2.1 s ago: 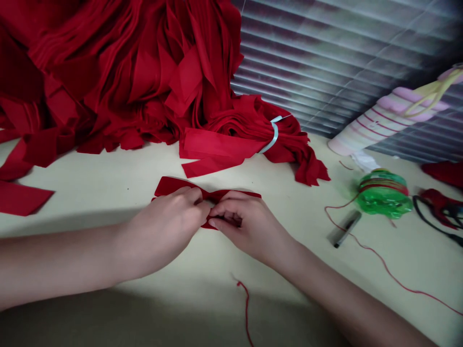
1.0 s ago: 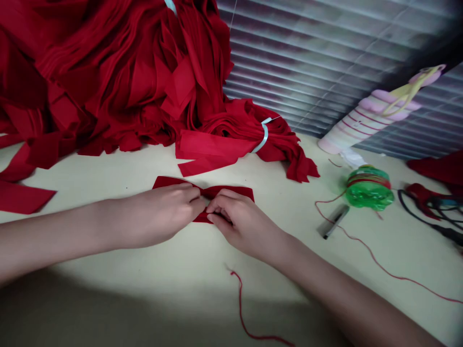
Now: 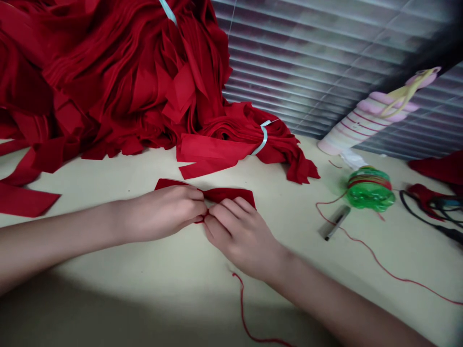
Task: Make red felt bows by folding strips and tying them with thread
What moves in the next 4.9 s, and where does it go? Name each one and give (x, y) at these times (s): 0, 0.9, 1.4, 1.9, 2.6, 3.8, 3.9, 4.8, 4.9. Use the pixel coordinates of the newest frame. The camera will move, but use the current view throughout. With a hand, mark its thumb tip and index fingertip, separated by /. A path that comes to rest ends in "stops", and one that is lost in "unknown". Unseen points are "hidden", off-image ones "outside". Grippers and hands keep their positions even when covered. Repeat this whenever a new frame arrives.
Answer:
red felt bow strip: (200, 220) (206, 216) (207, 223) (205, 222) (205, 223) (216, 252) (216, 252) (214, 242) (209, 237)
left hand: (203, 216)/(197, 225) (206, 216)/(203, 225) (202, 217)/(202, 234) (203, 218)/(205, 224) (197, 218)/(198, 233) (195, 243)/(213, 255) (193, 246)/(212, 251) (203, 238)/(192, 248) (199, 233)/(192, 245)
right hand: (214, 222)/(210, 225) (209, 218)/(212, 212) (216, 217)/(206, 215) (216, 219)/(211, 212) (208, 226)/(207, 225) (212, 236)/(217, 251) (212, 233)/(217, 251) (220, 253)/(219, 235) (218, 245)/(220, 242)

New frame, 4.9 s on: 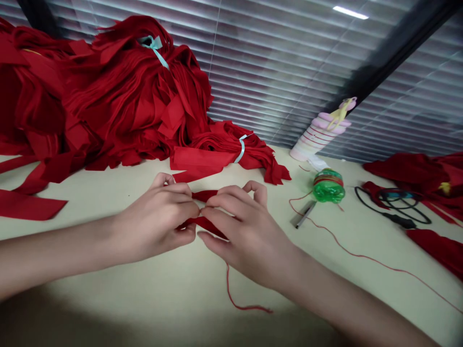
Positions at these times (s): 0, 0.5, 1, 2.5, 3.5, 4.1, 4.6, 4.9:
red felt bow strip: (198, 221) (199, 225) (198, 220) (198, 213) (197, 221) (197, 216) (197, 206) (196, 206)
short red thread: (231, 300) (231, 300) (231, 300) (211, 243) (199, 252) (196, 227) (188, 250) (195, 257)
left hand: (190, 218)/(185, 229) (189, 223)/(186, 234) (197, 218)/(190, 226) (189, 215)/(186, 218) (191, 223)/(201, 220) (195, 221)/(199, 222) (192, 209)/(194, 209) (195, 206)/(198, 205)
right hand: (205, 225)/(207, 224) (208, 220)/(207, 227) (204, 214)/(206, 222) (221, 251)/(220, 259) (203, 225)/(202, 230) (203, 225)/(203, 229) (197, 232)/(193, 248) (205, 236)/(203, 251)

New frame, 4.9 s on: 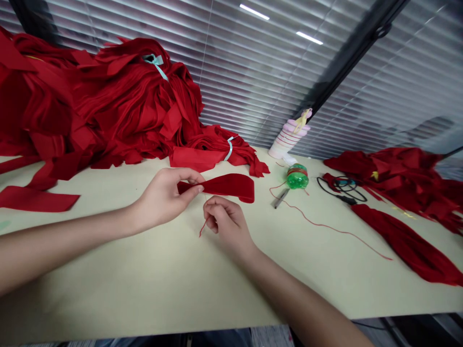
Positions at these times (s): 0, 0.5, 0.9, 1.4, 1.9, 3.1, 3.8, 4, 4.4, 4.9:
red felt bow strip: (203, 187) (208, 189) (206, 188) (206, 188) (206, 191) (217, 224) (202, 211) (204, 206) (207, 196) (212, 195)
short red thread: (205, 222) (216, 222) (215, 217) (222, 223) (217, 230) hidden (203, 213) (204, 210) (204, 206) (210, 221)
left hand: (202, 187)/(204, 186) (210, 192)/(212, 188) (207, 189)/(210, 187) (209, 190)/(209, 193) (209, 196)/(208, 196) (216, 224)/(218, 229) (200, 212)/(201, 218) (202, 209)/(202, 213) (206, 199)/(206, 199) (214, 201)/(215, 203)
right hand: (210, 209)/(209, 219) (217, 207)/(222, 213) (223, 198)/(228, 208) (224, 210)/(223, 226) (218, 219)/(224, 233) (231, 198)/(239, 206) (209, 224)/(209, 237) (212, 221)/(213, 234) (212, 216)/(212, 230) (230, 201)/(233, 213)

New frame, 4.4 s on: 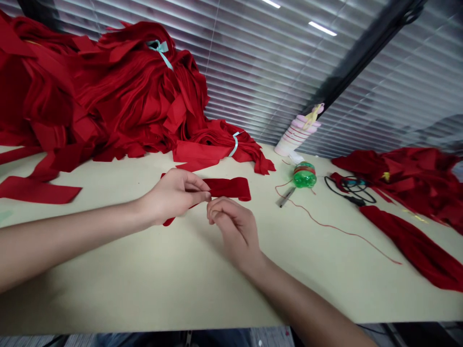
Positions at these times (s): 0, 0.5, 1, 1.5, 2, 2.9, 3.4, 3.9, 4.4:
red felt bow strip: (211, 192) (218, 192) (210, 216) (212, 202) (221, 199) (249, 225) (164, 237) (222, 208) (222, 209)
short red thread: (210, 202) (215, 219) (213, 215) (212, 211) (221, 207) hidden hidden (220, 216) (219, 221)
left hand: (211, 196)/(211, 195) (220, 198)/(221, 199) (207, 214)/(207, 220) (211, 205)/(203, 214) (224, 200)/(217, 213) (203, 227)/(201, 242) (214, 216)/(207, 229) (221, 207)/(211, 225) (223, 204)/(212, 221)
right hand: (217, 213)/(217, 227) (236, 198)/(240, 211) (221, 213)/(220, 224) (212, 241)/(218, 253) (225, 216)/(251, 229) (214, 242)/(225, 247) (221, 229)/(236, 251) (213, 232)/(223, 262) (211, 238)/(229, 271)

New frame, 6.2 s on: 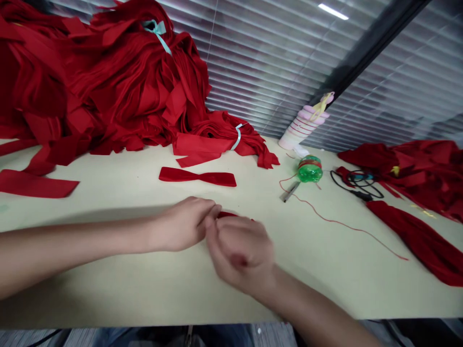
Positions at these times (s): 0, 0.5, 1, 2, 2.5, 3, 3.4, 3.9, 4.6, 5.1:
red felt bow strip: (221, 214) (219, 194) (219, 194) (214, 219) (212, 197) (213, 189) (220, 193) (218, 221) (215, 188) (218, 191)
left hand: (219, 215)/(203, 224) (222, 184)/(202, 208) (219, 183)/(204, 209) (211, 212)/(198, 225) (216, 185)/(201, 204) (213, 180)/(202, 202) (220, 183)/(204, 211) (218, 214)/(209, 230) (216, 181)/(203, 203) (217, 188)/(202, 206)
right hand: (215, 222)/(250, 251) (221, 210)/(254, 232) (224, 205)/(235, 230) (219, 208)/(229, 226) (221, 208)/(216, 219) (211, 213)/(211, 225) (219, 203)/(228, 215) (228, 212)/(237, 226) (212, 215)/(214, 225) (212, 202)/(213, 201)

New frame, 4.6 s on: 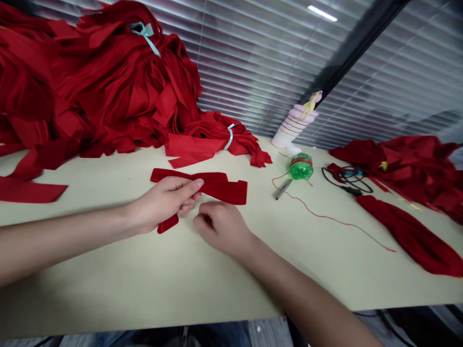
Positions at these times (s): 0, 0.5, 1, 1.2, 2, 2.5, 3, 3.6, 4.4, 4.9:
red felt bow strip: (203, 188) (206, 191) (204, 191) (205, 192) (190, 242) (198, 190) (197, 183) (193, 191) (192, 189) (191, 188)
left hand: (204, 181)/(192, 203) (205, 187)/(190, 206) (204, 187)/(193, 208) (206, 188)/(203, 211) (204, 225)/(176, 240) (192, 208)/(192, 200) (193, 229)/(197, 196) (195, 231)/(188, 198) (191, 241)/(192, 195) (191, 239)/(191, 197)
right hand: (203, 214)/(205, 225) (200, 201)/(202, 200) (200, 210)/(203, 201) (202, 200)/(204, 203) (218, 176)/(219, 178) (216, 213)/(206, 208) (215, 215)/(206, 192) (211, 217)/(201, 193) stops

